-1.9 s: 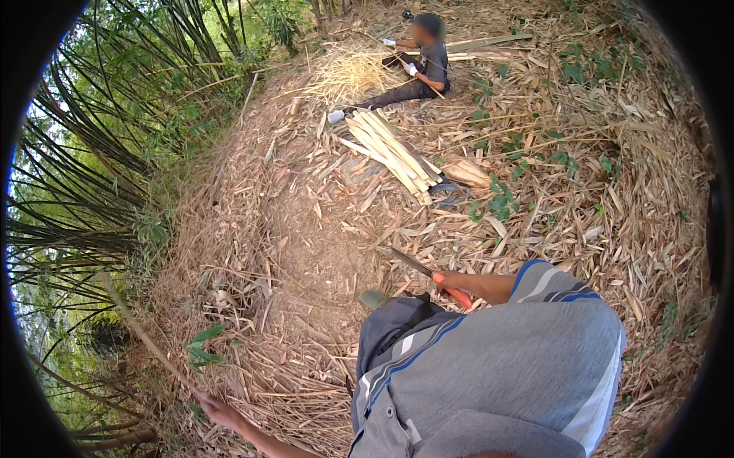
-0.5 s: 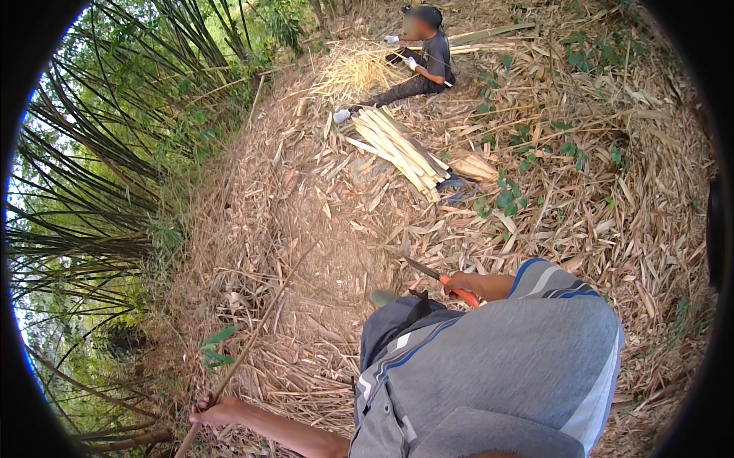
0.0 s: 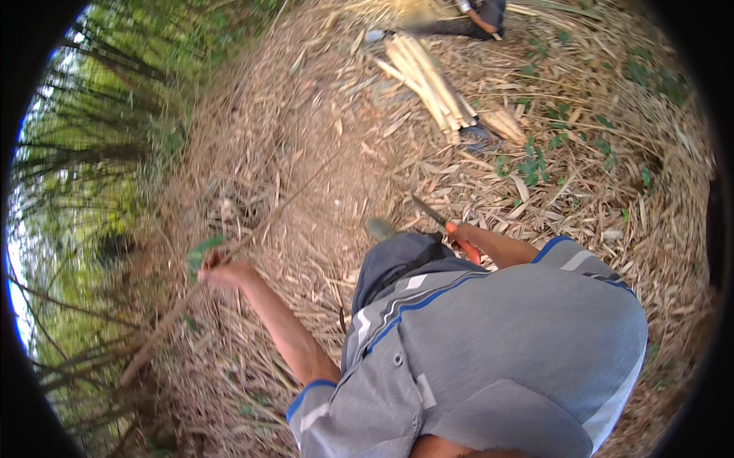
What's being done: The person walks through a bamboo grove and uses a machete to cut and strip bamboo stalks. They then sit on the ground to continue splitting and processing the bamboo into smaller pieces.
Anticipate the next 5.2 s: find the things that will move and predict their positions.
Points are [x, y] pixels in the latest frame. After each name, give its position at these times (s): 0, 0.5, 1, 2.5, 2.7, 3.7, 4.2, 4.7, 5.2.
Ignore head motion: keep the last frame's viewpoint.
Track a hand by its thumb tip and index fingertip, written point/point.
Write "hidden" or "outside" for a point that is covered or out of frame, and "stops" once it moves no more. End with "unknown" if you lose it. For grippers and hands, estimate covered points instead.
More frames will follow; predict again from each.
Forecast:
machete with orange handle: [446, 226] [455, 206] [446, 213] [334, 158] [317, 139] [310, 147] [313, 168] [316, 182] [306, 143]
long tapered bamboo stick: [224, 259] [214, 229] [236, 192] [249, 122] [237, 133] [238, 121] [251, 118] [339, 127] [238, 140]
left hand: [198, 277]/[212, 261] [208, 221]/[218, 211] [228, 184]/[235, 182] [241, 111]/[252, 118] [230, 134]/[237, 137] [237, 109]/[245, 114] [256, 107]/[261, 114] [347, 120]/[341, 122] [234, 135]/[247, 146]
right hand: [449, 242]/[451, 241] [455, 220]/[458, 221] [448, 230]/[449, 231] [345, 172]/[346, 168] [330, 172]/[331, 168] [322, 166]/[325, 165] [323, 180]/[326, 177] [326, 197]/[329, 198] [319, 158]/[321, 156]

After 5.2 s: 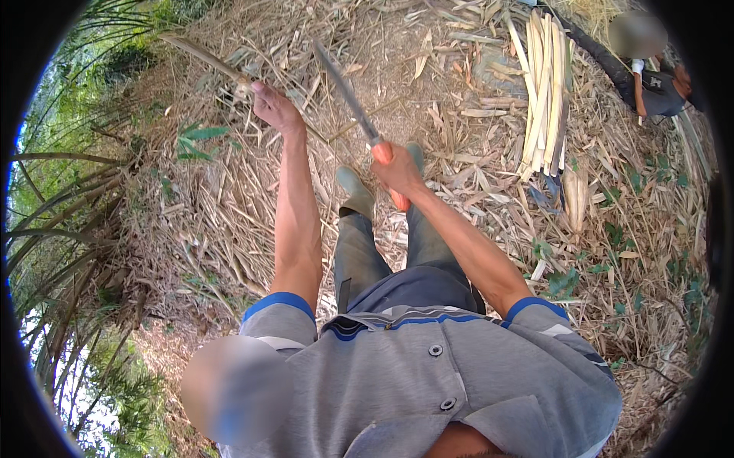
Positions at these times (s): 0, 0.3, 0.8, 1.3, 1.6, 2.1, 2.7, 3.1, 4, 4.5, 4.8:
machete with orange handle: [367, 126] [349, 162] [345, 157] [364, 96] [358, 142] [359, 184] [431, 154] [442, 104] [442, 81] stops
long tapered bamboo stick: [262, 92] [272, 80] [237, 89] [247, 99] [241, 104] [222, 66] [326, 126] [345, 123] [299, 98] [288, 140] [269, 156]
left hand: [255, 87]/[274, 101] [264, 69]/[283, 88] [229, 83]/[254, 95] [225, 96]/[257, 102] [226, 101]/[252, 110] [201, 59]/[230, 70] [327, 155]/[324, 156] [335, 152]/[334, 152] [299, 130]/[301, 131] [300, 168]/[298, 169] [286, 179]/[283, 181]
right hand: [373, 163]/[378, 159] [360, 191]/[363, 184] [357, 185]/[361, 178] [357, 147]/[370, 145] [361, 181]/[367, 177] [372, 217]/[374, 203] [423, 189]/[425, 186] [444, 125]/[449, 122] [461, 93]/[464, 86] [459, 90]/[461, 86] [459, 87]/[463, 84]

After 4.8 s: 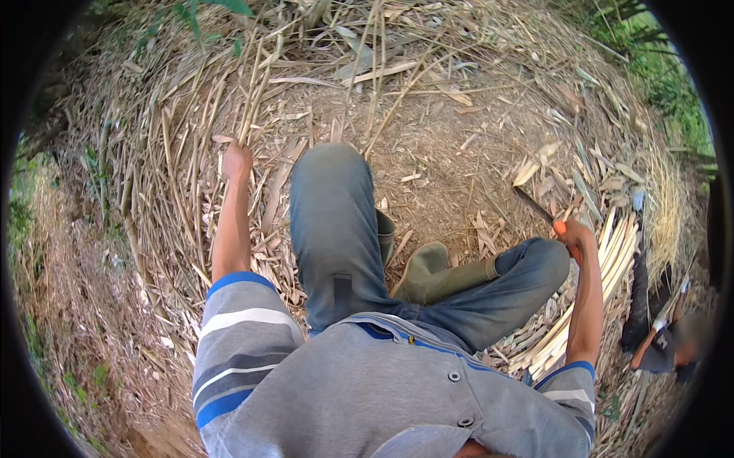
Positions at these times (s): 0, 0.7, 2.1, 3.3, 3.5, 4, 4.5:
machete with orange handle: [547, 216] [549, 215] [545, 196] [506, 197] [510, 195] [560, 147] outside
long tapered bamboo stick: [255, 94] [172, 137] hidden hidden hidden hidden hidden
thin dry bamboo stick: [399, 97] [399, 97] [399, 97] [467, 69] [495, 22] outside outside
left hand: [246, 146]/[240, 144] [184, 169]/[181, 171] [341, 142]/[340, 142] [376, 158]/[389, 157] [417, 57]/[426, 55] unknown
right hand: [559, 243]/[565, 243] [561, 240]/[562, 240] [566, 236]/[567, 211] [517, 218]/[519, 205] [521, 216]/[523, 204] [564, 208]/[567, 186] [557, 2]/[542, 17]

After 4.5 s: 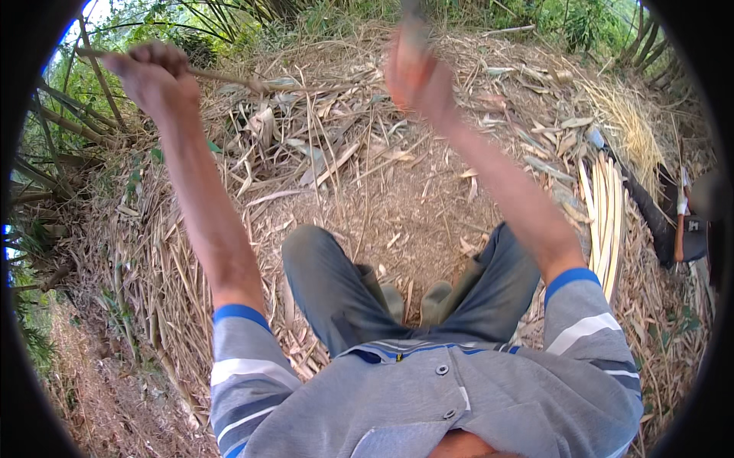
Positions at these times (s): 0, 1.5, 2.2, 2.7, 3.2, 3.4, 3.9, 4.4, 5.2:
machete with orange handle: [411, 29] [489, 257] [491, 241] [479, 209] [606, 89] [473, 65] [467, 134] [433, 252] [474, 240]
thin dry bamboo stick: hidden [333, 148] [330, 131] [320, 120] [308, 105] [300, 89] [283, 142] hidden hidden
left hand: [107, 55]/[142, 66] [386, 192]/[380, 182] [337, 169]/[338, 170] [185, 124]/[219, 104] [211, 93]/[259, 88] [203, 67]/[252, 68] [196, 104]/[234, 116] unknown
right hand: [405, 57]/[409, 70] [480, 303]/[487, 297] [480, 284]/[487, 277] [472, 263]/[479, 252] unknown

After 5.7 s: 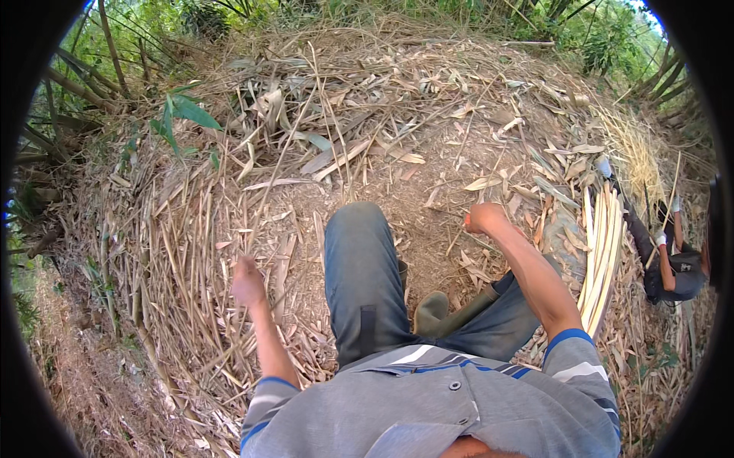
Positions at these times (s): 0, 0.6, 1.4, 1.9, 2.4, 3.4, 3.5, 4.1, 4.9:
machete with orange handle: [467, 220] [469, 216] [562, 205] [569, 387] [556, 422] hidden hidden hidden hidden
long curved bamboo stick: [273, 177] [190, 187] [108, 220] hidden [132, 308] hidden hidden hidden hidden
left hand: [250, 261]/[249, 264] [148, 314]/[142, 326] [60, 320]/[55, 339] unknown
right hand: [471, 228]/[479, 221] [479, 227]/[484, 222] [574, 235]/[585, 230] [562, 412]/[576, 406] [542, 437]/[544, 433] unknown

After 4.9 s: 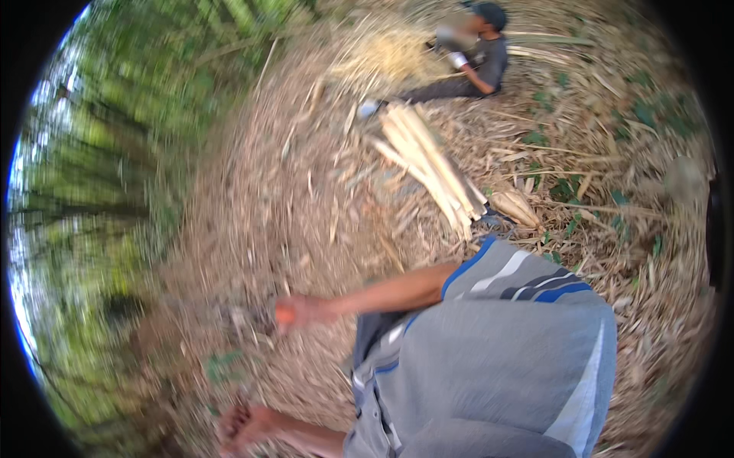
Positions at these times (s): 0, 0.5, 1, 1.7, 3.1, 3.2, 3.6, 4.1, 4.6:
machete with orange handle: [270, 314] [270, 268] [324, 308] [413, 256] hidden hidden [356, 260] [173, 250] [377, 255]
long curved bamboo stick: [243, 395] [220, 410] [165, 408] [264, 385] [280, 306] [279, 308] [253, 374] [198, 375] [199, 397]
left hand: [226, 446]/[231, 425] outside/[215, 435] outside/[152, 444] [266, 437]/[263, 426] [276, 323]/[275, 317] [275, 336]/[275, 328] [237, 404]/[243, 392] [177, 397]/[191, 388] [159, 453]/[168, 448]
right hand: [288, 327]/[281, 309] [291, 292]/[294, 282] [337, 317]/[338, 309] [427, 265]/[431, 261] [443, 275]/[449, 270] [435, 274]/[441, 268] [377, 276]/[380, 269] [168, 261]/[171, 252] [389, 267]/[392, 265]

